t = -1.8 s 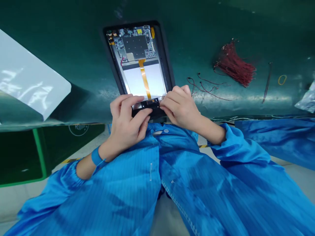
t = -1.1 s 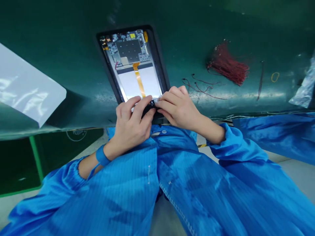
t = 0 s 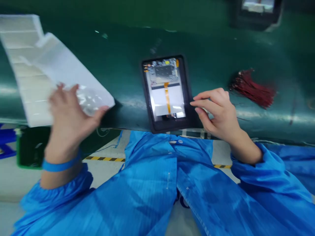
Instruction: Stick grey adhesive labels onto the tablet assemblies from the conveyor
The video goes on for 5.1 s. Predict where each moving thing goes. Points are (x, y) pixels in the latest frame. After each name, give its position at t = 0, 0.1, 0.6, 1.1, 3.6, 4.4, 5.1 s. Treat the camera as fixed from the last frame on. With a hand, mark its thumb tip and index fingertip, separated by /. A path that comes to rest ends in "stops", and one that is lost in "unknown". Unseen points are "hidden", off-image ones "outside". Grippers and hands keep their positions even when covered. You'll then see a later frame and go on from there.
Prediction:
glossy white label backing sheet: (71, 73) (76, 78) (85, 88) (67, 116) (86, 98) stops
grey adhesive label: hidden hidden hidden (49, 75) (108, 80) (164, 118) (164, 120)
left hand: (110, 110)/(84, 85) (114, 113)/(92, 95) (111, 115)/(100, 102) (19, 84)/(35, 84) (109, 99)/(116, 90) (153, 126)/(153, 110) (157, 127)/(162, 114)
right hand: (198, 110)/(191, 108) (185, 109)/(179, 108) (61, 50)/(53, 39) (49, 92)/(22, 73) (103, 61)/(115, 69) (170, 115)/(171, 120) (172, 116)/(172, 119)

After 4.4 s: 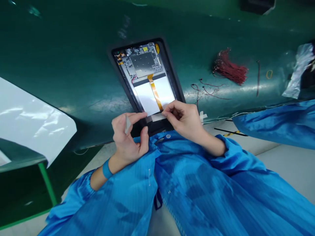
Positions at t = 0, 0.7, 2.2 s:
grey adhesive label: (128, 125) hidden (44, 4)
left hand: (148, 130)/(145, 113) (150, 128)/(154, 113) (125, 85)/(72, 29)
right hand: (163, 112)/(165, 117) (165, 112)/(166, 116) (171, 122)/(169, 114)

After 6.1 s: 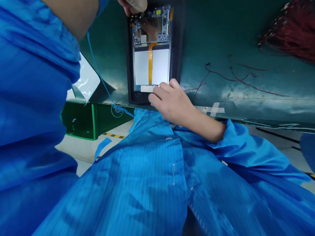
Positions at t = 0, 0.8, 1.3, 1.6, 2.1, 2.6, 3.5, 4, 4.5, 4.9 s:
open tablet assembly in black tray: (153, 52) (153, 52) (153, 52) (153, 52) (149, 52) (139, 53) outside hidden hidden hidden
grey adhesive label: (148, 88) (148, 88) (148, 88) (148, 88) (144, 84) (139, 86) hidden hidden hidden hidden
grey adhesive label: hidden hidden hidden outside (112, 38) (82, 57) outside outside outside (25, 17)
right hand: (153, 98)/(152, 102) (154, 98)/(152, 102) (156, 99)/(157, 105) (159, 104)/(159, 106) (205, 89)/(201, 90) (170, 71)/(173, 65) outside outside unknown

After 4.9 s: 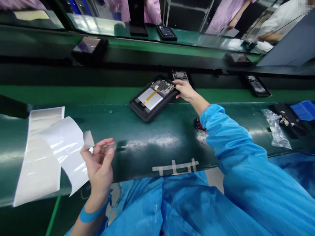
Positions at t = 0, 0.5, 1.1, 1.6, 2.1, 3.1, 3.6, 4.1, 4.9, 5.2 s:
open tablet assembly in black tray: (154, 97) (154, 134) stops
grey adhesive label: (89, 139) (139, 153) (154, 158) (154, 156) (155, 156) (158, 154) stops
thin red wire: hidden hidden hidden hidden hidden (192, 135) (185, 132) (180, 134) (166, 153) (165, 154)
left hand: (116, 147)/(98, 141) (140, 157)/(142, 155) (145, 163)/(144, 156) (147, 165)/(153, 157) (148, 164)/(155, 154) (147, 167)/(155, 158) (170, 151)/(173, 149) (175, 144)/(175, 141) (159, 155)/(159, 152) (157, 159)/(159, 156)
right hand: (174, 89)/(170, 84) (153, 133)/(148, 131) (159, 154)/(159, 157) (158, 153)/(159, 156) (159, 153)/(158, 156) (192, 139)/(189, 138) (186, 128)/(184, 130) (182, 132)/(180, 133) (169, 155)/(169, 156) (168, 157)/(168, 157)

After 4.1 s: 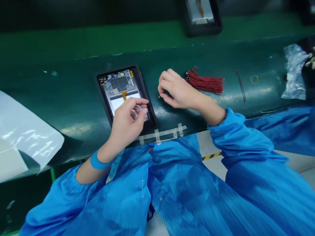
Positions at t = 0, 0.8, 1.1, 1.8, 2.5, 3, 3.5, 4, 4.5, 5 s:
open tablet assembly in black tray: (125, 98) (125, 98) (125, 98) (125, 98) (125, 98) (125, 98) (125, 98) (125, 98) (126, 100) (93, 16)
thin red wire: (159, 97) (144, 123) (144, 124) (144, 123) hidden hidden hidden hidden hidden hidden
left hand: (149, 110)/(150, 105) (130, 125)/(130, 122) (130, 130)/(133, 127) (134, 133)/(141, 127) (101, 94)/(99, 91) (103, 79)/(88, 73) (99, 78)/(86, 77) (60, 78)/(45, 73) (55, 97)/(53, 90) (90, 153)/(95, 145)
right hand: (162, 93)/(160, 96) (148, 124)/(149, 125) (147, 126)/(148, 127) (148, 126)/(148, 126) (151, 124)/(151, 126) (151, 124)/(150, 126) (152, 124)/(149, 126) (151, 125)/(151, 127) (137, 129)/(139, 133) (98, 32)/(98, 27)

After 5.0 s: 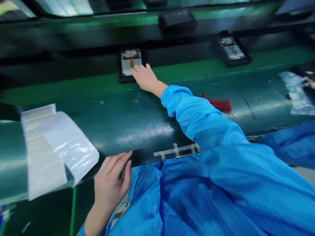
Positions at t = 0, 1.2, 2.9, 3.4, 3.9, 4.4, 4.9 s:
open tablet assembly in black tray: (131, 64) (163, 58) stops
open tablet assembly in black tray: hidden hidden hidden (21, 78) outside (34, 50) (161, 95)
bundle of red wires: (218, 104) (212, 104) (220, 114) stops
thin red wire: hidden hidden (153, 130) (150, 130) (148, 120) (149, 112) (187, 88)
left hand: (128, 163)/(134, 154) (175, 143)/(180, 138) unknown
right hand: (137, 74)/(135, 71) (212, 109)/(215, 109) (151, 131)/(153, 130) (151, 129)/(153, 134) (152, 118)/(150, 121) (154, 111)/(153, 113) (191, 83)/(193, 90)

